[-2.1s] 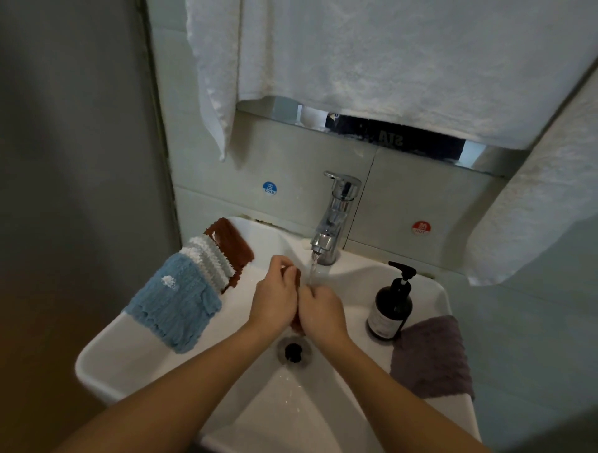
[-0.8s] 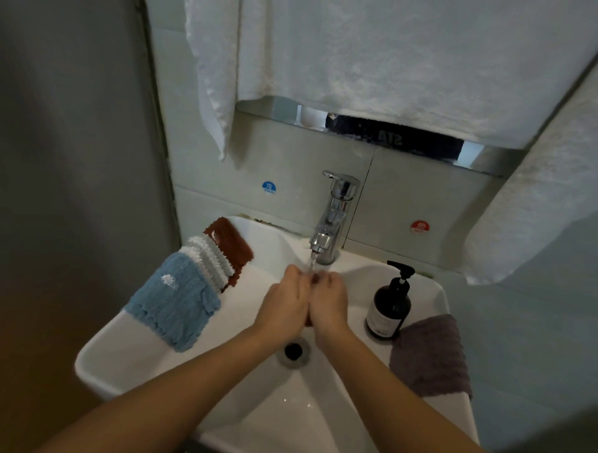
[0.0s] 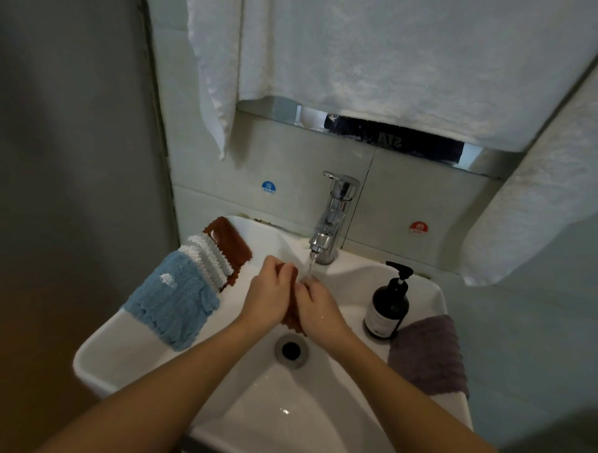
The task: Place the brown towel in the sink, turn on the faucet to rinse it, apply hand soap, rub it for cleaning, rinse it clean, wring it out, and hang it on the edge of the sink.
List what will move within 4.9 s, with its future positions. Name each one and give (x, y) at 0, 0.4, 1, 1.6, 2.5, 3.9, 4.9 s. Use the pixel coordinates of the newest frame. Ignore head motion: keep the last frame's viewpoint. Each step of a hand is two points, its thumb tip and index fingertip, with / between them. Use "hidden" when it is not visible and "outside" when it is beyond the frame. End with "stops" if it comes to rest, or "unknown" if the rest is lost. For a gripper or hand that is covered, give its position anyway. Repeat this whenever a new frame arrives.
brown towel: (292, 306) (298, 315) (304, 304) (295, 300) (299, 306) (312, 300) (298, 303)
left hand: (290, 261)/(291, 270) (296, 286)/(313, 281) (278, 289)/(273, 287) (285, 258)/(295, 277) (293, 260)/(297, 267) (311, 265)/(315, 281) (288, 259)/(292, 271)
right hand: (296, 281)/(291, 293) (303, 278)/(306, 275) (345, 297)/(334, 290) (308, 266)/(292, 276) (305, 276)/(296, 284) (324, 270)/(313, 279) (314, 274)/(308, 289)

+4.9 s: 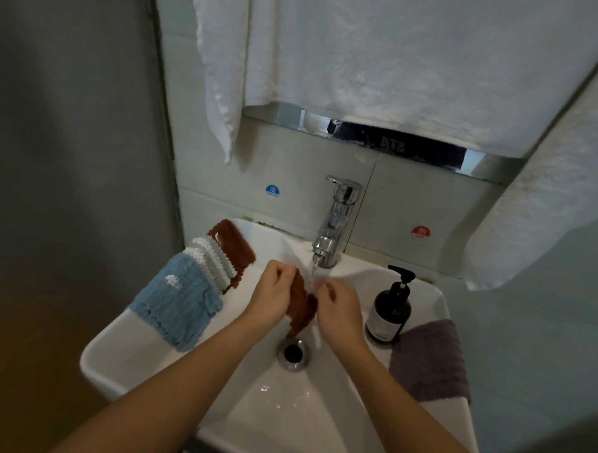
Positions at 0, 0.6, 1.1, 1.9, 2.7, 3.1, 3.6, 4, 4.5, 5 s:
brown towel: (300, 305) (306, 301) (304, 305) (303, 303) (297, 309) (304, 309) (308, 304) (302, 312) (293, 321) (296, 328)
left hand: (291, 262)/(295, 273) (288, 307)/(285, 299) (294, 259)/(304, 277) (297, 261)/(303, 273) (296, 267)/(301, 270) (298, 269)/(304, 279) (302, 269)/(307, 278) (308, 272)/(308, 283) (297, 260)/(298, 270) (307, 204)/(316, 177)
right hand: (317, 277)/(310, 292) (332, 284)/(323, 279) (322, 274)/(307, 285) (313, 278)/(303, 287) (308, 274)/(299, 282) (311, 270)/(303, 282) (319, 273)/(307, 283) (301, 286)/(294, 290) (306, 289)/(294, 295) (317, 274)/(310, 290)

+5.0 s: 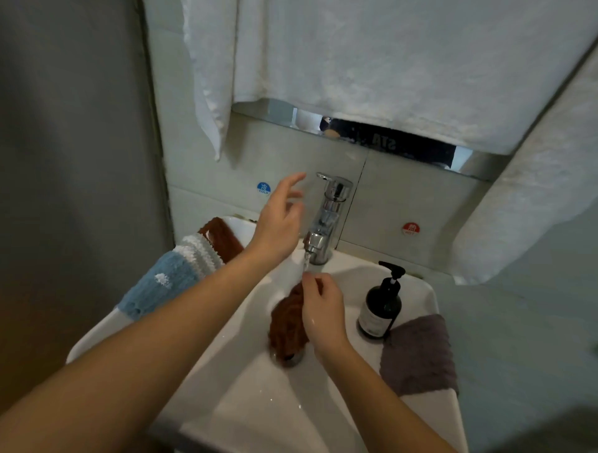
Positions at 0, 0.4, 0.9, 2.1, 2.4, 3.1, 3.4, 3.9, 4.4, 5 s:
brown towel: (288, 325) (293, 328) (306, 308) (298, 312) (299, 313) (297, 339) (294, 317) hidden hidden hidden
left hand: (298, 201)/(306, 174) (287, 232)/(315, 180) (280, 319)/(287, 310) (297, 275)/(303, 293) (302, 271)/(294, 281) (301, 274)/(311, 299) (293, 273)/(295, 291) (306, 277)/(311, 291) stops
right hand: (308, 271)/(302, 287) (309, 274)/(302, 289) (340, 273)/(327, 276) (308, 284)/(294, 294) (312, 288)/(298, 296) (279, 306)/(269, 315) (295, 288)/(287, 292) (310, 278)/(293, 288) (310, 285)/(300, 299) (313, 286)/(300, 295)

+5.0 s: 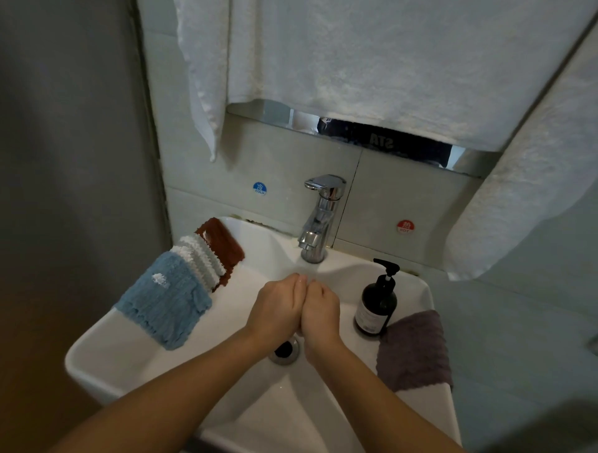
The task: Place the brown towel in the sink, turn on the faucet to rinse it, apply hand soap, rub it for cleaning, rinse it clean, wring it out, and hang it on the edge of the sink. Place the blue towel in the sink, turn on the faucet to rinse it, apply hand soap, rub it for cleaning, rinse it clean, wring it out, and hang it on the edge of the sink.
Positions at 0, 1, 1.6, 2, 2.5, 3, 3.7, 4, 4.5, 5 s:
brown towel: hidden (286, 299) (303, 304) (372, 332) (423, 358) (420, 362) (421, 363) (420, 366) (422, 359) (422, 359)
left hand: (301, 274)/(306, 293) (260, 279)/(259, 266) (263, 288)/(277, 277) (333, 322)/(356, 302) (388, 347)/(408, 322) (394, 365)/(406, 335) (431, 374)/(422, 334) (415, 369)/(410, 330) (179, 249)/(185, 244) (144, 270)/(167, 251)
right hand: (309, 284)/(296, 293) (319, 279)/(314, 295) (365, 303)/(360, 305) (451, 364)/(457, 345) (497, 398)/(482, 369) (460, 384)/(454, 363) (448, 377)/(442, 349) (451, 360)/(440, 326) (253, 315)/(266, 291) (182, 297)/(195, 286)

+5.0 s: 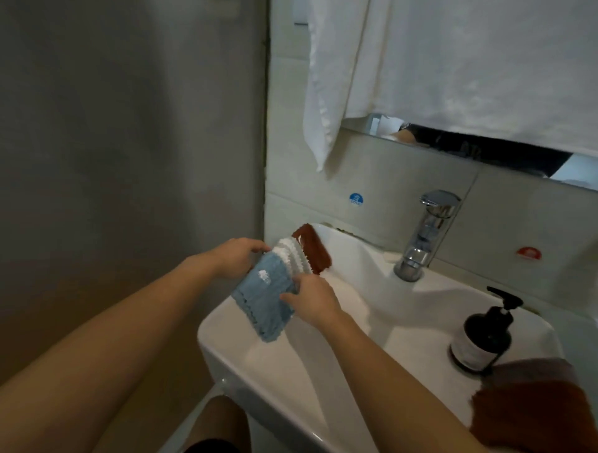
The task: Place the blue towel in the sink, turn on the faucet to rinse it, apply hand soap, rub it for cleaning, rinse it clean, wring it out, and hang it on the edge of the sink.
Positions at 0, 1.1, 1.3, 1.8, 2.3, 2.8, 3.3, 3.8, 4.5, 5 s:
blue towel: (265, 295) (358, 386) (358, 378) (359, 365) (356, 361) (356, 361) (356, 360) (356, 369) (347, 396) (374, 375)
left hand: (251, 265)/(268, 251) (330, 341)/(338, 324) (338, 343)/(347, 318) (323, 356)/(341, 323) (371, 305)/(376, 267) (395, 235)/(427, 204) (399, 229)/(437, 197) (328, 354)/(345, 325) (311, 380)/(331, 347) (343, 365)/(355, 328)
right hand: (280, 294)/(289, 286) (410, 381)/(409, 367) (417, 366)/(423, 351) (392, 391)/(403, 354) (394, 391)/(406, 353) (391, 383)/(408, 354) (392, 384)/(408, 355) (388, 391)/(404, 355) (388, 424)/(401, 379) (405, 397)/(421, 361)

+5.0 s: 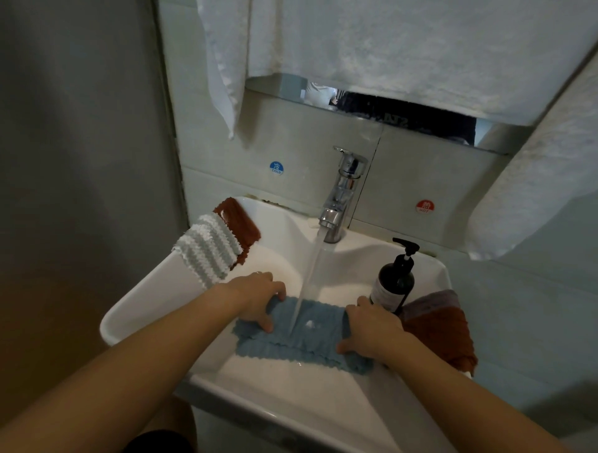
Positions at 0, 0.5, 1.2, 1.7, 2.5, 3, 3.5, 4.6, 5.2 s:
blue towel: (304, 333) (257, 333) (312, 340) (263, 336) (289, 338) (291, 337) (292, 341) (288, 340) (287, 340)
dark pump soap bottle: (393, 282) (393, 282) (393, 282) (393, 282) (393, 282) (393, 282) (393, 280) (364, 333) (355, 347)
left hand: (275, 331)/(285, 295) (218, 324)/(245, 288) (272, 339)/(292, 300) (215, 330)/(250, 289) (304, 205)/(325, 145) (285, 221)/(316, 168) (255, 331)/(270, 299) (251, 334)/(271, 298) (251, 334)/(271, 298)
right hand: (332, 347)/(346, 314) (284, 353)/(299, 312) (341, 353)/(353, 314) (295, 358)/(312, 318) (324, 362)/(337, 318) (330, 314)/(342, 292) (374, 283)/(414, 235) (339, 305)/(347, 257) (324, 323)/(312, 300)

